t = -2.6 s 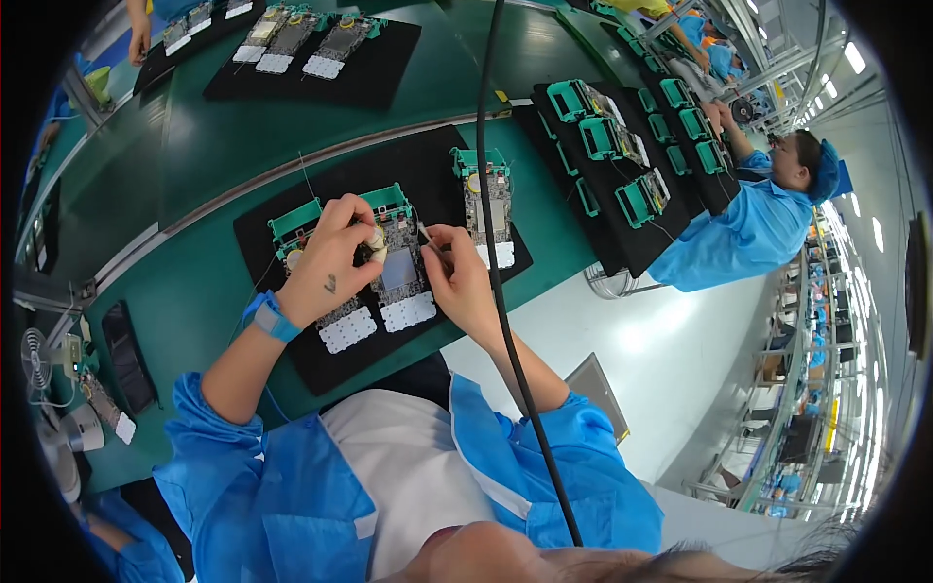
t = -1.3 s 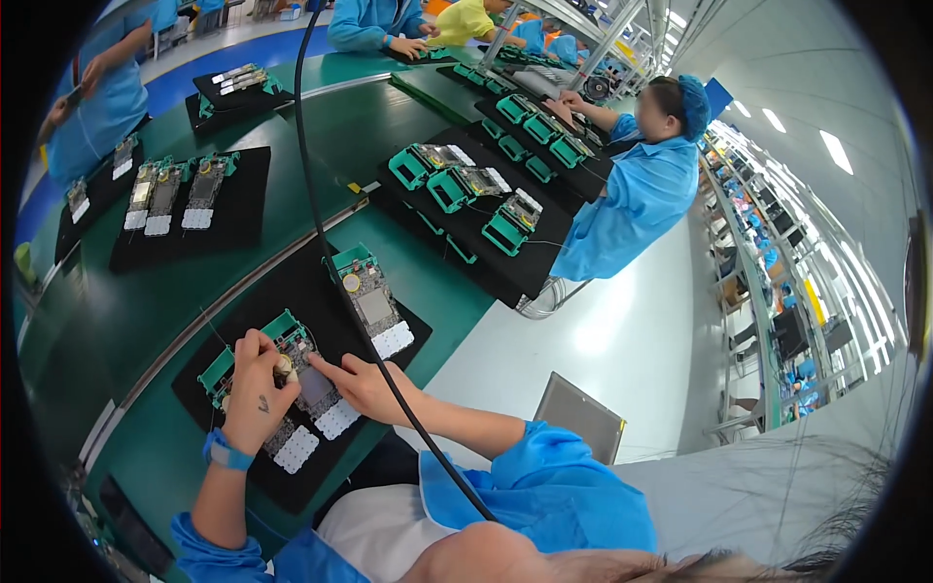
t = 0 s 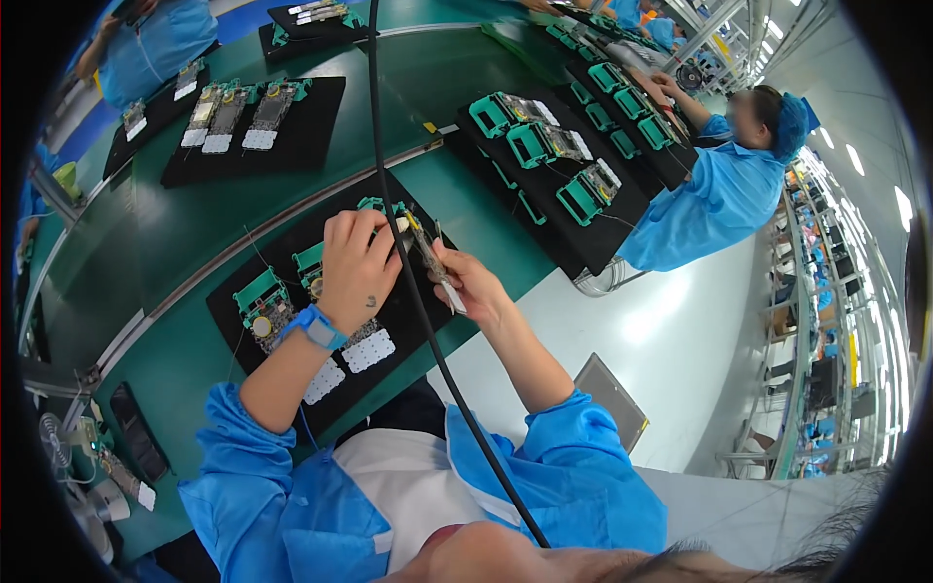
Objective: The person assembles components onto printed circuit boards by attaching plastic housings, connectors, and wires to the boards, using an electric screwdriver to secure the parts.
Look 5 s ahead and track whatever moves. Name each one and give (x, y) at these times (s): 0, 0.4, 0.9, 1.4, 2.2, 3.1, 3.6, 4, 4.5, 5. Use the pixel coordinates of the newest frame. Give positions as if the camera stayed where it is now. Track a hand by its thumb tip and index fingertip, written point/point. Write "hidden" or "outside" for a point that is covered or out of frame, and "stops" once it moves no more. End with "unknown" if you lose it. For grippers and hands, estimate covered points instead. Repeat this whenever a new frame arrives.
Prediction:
black foam tray: (338, 309) (338, 309) (338, 309) (338, 309) (338, 309) (338, 309) (350, 303) (324, 321) (254, 119) (256, 121)
circuit board with green housing: (283, 335) (283, 335) (283, 335) (283, 335) (283, 335) (283, 335) (283, 335) (266, 345) (205, 117) (203, 123)
circuit board with green housing: (344, 309) (344, 309) (344, 309) (344, 309) (344, 309) (344, 309) (344, 309) (323, 325) (240, 117) (234, 122)
circuit board with green housing: (427, 257) (425, 275) (406, 278) (407, 278) (406, 279) (406, 279) (412, 270) (391, 291) (285, 116) (274, 118)
thin metal hand tool: (439, 236) (442, 238) (429, 252) (410, 253) (407, 259) (455, 245) (478, 239) (453, 244) (354, 108) hidden
left hand: (394, 252)/(396, 225) (384, 276)/(390, 262) (380, 276)/(380, 261) (383, 276)/(378, 262) (383, 275)/(376, 262) (388, 276)/(375, 267) (267, 339)/(247, 315) (226, 350)/(227, 331) (148, 165)/(166, 161) (213, 236)/(211, 221)
right hand: (440, 237)/(424, 255) (438, 243)/(421, 257) (414, 264)/(423, 247) (419, 256)/(416, 245) (403, 269)/(404, 256) (429, 294)/(406, 266) (456, 252)/(474, 236) (440, 251)/(437, 258) (339, 111)/(342, 111) (628, 206)/(636, 221)

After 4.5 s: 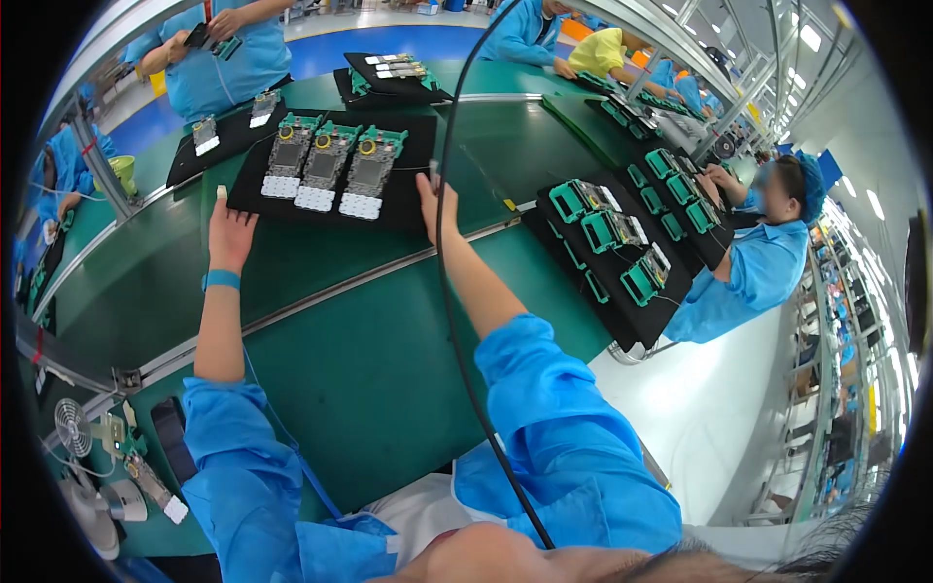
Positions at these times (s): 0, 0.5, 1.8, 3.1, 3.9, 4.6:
black foam tray: (612, 255) (612, 252) (400, 374) stops
circuit board with green housing: (582, 200) (582, 200) (348, 377) (348, 406) stops
thin metal hand tool: (434, 175) hidden (377, 345) (359, 384) (365, 375) (356, 388)
left hand: (222, 190)/(238, 190) (293, 278)/(288, 262) (319, 384)/(320, 367) (337, 398)/(329, 376) (338, 406)/(328, 396) (335, 407)/(326, 395)
right hand: (422, 177)/(422, 176) (671, 282)/(677, 295) (383, 360)/(384, 351) (362, 390)/(355, 379) (390, 394)/(370, 372) (385, 408)/(358, 387)

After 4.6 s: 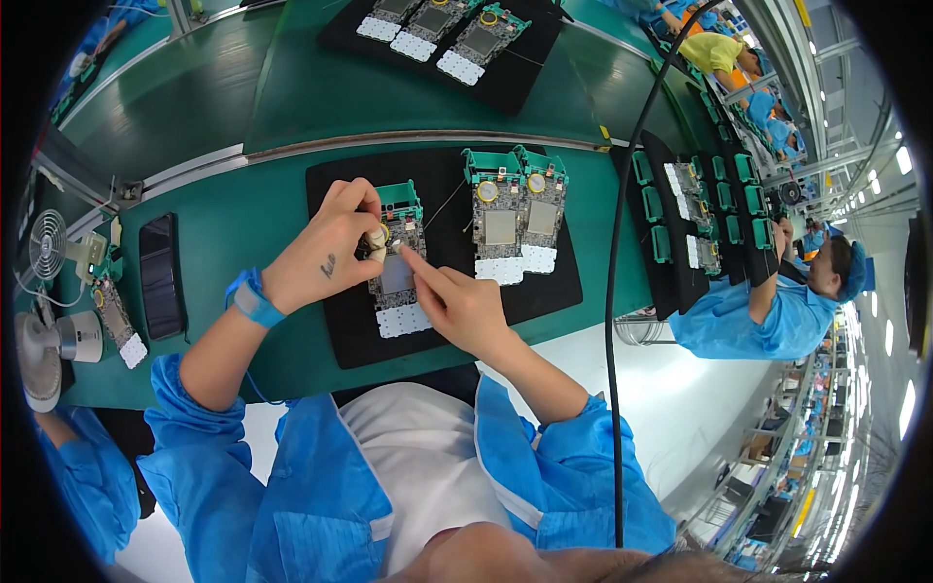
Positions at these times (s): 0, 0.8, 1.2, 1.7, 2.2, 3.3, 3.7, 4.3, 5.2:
circuit board with green housing: (398, 262) (396, 260) (390, 255) (356, 235) stops
circuit board with green housing: (497, 216) (497, 216) (491, 216) (473, 229) (470, 248) (463, 258) (461, 258) (461, 257) (430, 236)
circuit board with green housing: (542, 210) (542, 210) (542, 210) (542, 210) (542, 210) (542, 210) (542, 210) (542, 210) (553, 232)
thin metal hand tool: (401, 249) (395, 247) (447, 222) (507, 196) (503, 221) (488, 238) (478, 242) (459, 245) (566, 211)
left hand: (370, 262)/(364, 245) (371, 259)/(364, 243) (419, 287)/(436, 257) (425, 227)/(434, 203) (436, 234)/(442, 216) (435, 253)/(436, 235) (433, 256)/(433, 236) (436, 255)/(434, 237) (487, 233)/(499, 209)
right hand: (423, 283)/(406, 248) (418, 283)/(396, 250) (503, 230)/(519, 225) (499, 206)/(484, 221) (489, 233)/(475, 240) (497, 254)/(498, 231) (487, 272)/(484, 233) (477, 281)/(466, 247) (559, 215)/(546, 227)

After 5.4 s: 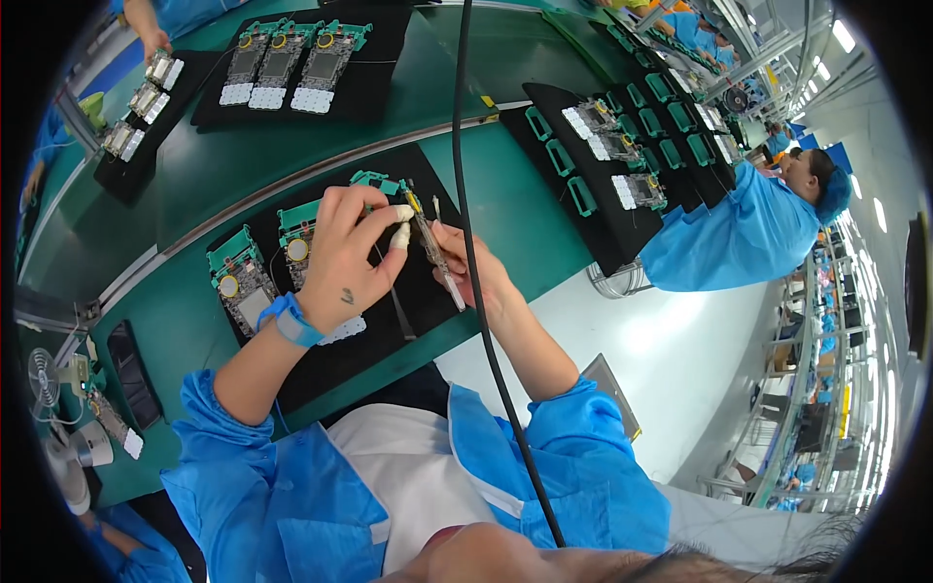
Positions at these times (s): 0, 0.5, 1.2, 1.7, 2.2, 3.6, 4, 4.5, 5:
black foam tray: (350, 280) (350, 280) (350, 280) (350, 280) (350, 280) (339, 283) (322, 220) (316, 67) (320, 67)
circuit board with green housing: (248, 291) (248, 291) (248, 291) (248, 291) (248, 291) (248, 291) (224, 239) (258, 54) (257, 45)
circuit board with green housing: (318, 273) (318, 273) (318, 273) (318, 273) (318, 273) (318, 273) (304, 216) (300, 56) (295, 45)
circuit board with green housing: (429, 245) (439, 237) (413, 258) (412, 259) (415, 259) (416, 259) (409, 203) (353, 69) (343, 58)
thin metal hand tool: (437, 211) (436, 222) (434, 237) (412, 244) (443, 240) (478, 235) (491, 176) (423, 60) (468, 114)
left hand: (385, 241)/(399, 214) (374, 234)/(379, 200) (386, 256)/(391, 236) (386, 258)/(385, 240) (391, 259)/(385, 241) (223, 322)/(215, 308) (196, 256)/(197, 229) (262, 204)/(256, 184) (263, 237)/(267, 219)
right hand: (438, 219)/(427, 236) (451, 220)/(434, 231) (420, 246)/(432, 228) (417, 250)/(417, 239) (448, 255)/(444, 226) (464, 240)/(479, 237) (459, 177)/(457, 174) (424, 66)/(427, 73) (643, 219)/(648, 242)

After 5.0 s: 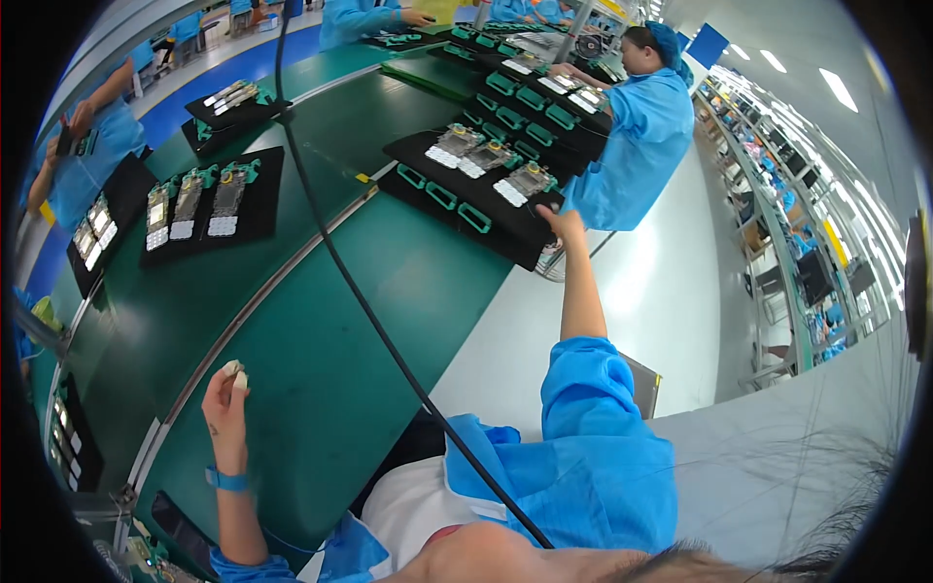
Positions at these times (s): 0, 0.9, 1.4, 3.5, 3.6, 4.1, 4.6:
black foam tray: (478, 182) (371, 334) (342, 387) stops
circuit board with green housing: (455, 144) (307, 344) (289, 416) (292, 428) stops
circuit board with green housing: (488, 159) (346, 313) (285, 384) stops
circuit board with green housing: (526, 182) (412, 281) (368, 296) stops
thin metal hand tool: (347, 199) (482, 276) (310, 398) (295, 415) (295, 410) (296, 402) (297, 417)
left hand: (236, 380)/(232, 364) (261, 376)/(249, 360) (271, 435)/(255, 421) (283, 439)/(269, 429) stops
right hand: (540, 203)/(556, 219) (461, 290)/(452, 283) (329, 383)/(296, 370) (300, 415)/(287, 412) (296, 413)/(289, 407) (323, 408)/(298, 395) (333, 426)/(299, 417)

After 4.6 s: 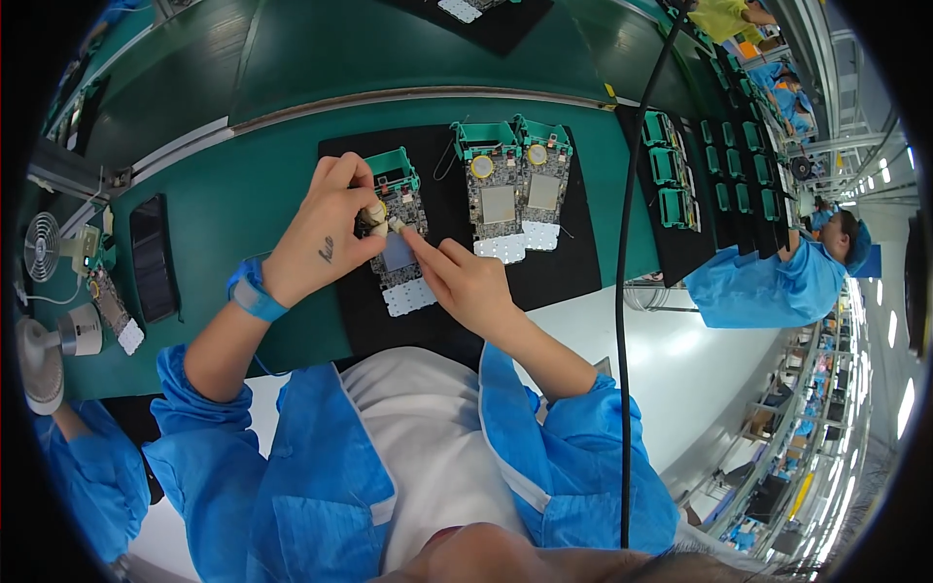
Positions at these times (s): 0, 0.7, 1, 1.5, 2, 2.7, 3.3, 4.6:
circuit board with green housing: (494, 194) (495, 195) (498, 195) (514, 210) (507, 229) (491, 227) (489, 228) (479, 223)
thin metal hand tool: (399, 226) (518, 190) (520, 203) (508, 177) (518, 187) (476, 218) (507, 213) hidden
left hand: (372, 239)/(367, 219) (418, 252)/(430, 220) (426, 236)/(436, 215) (460, 193)/(483, 169) (442, 217)/(456, 202) (443, 222)/(453, 203) (449, 227)/(451, 203) (507, 218)/(526, 199)
right hand: (426, 264)/(406, 229) (516, 203)/(528, 189) (510, 202)/(530, 184) (507, 187)/(492, 207) (511, 200)/(487, 205) (483, 228)/(481, 210) (510, 232)/(515, 201) (565, 181)/(556, 188)

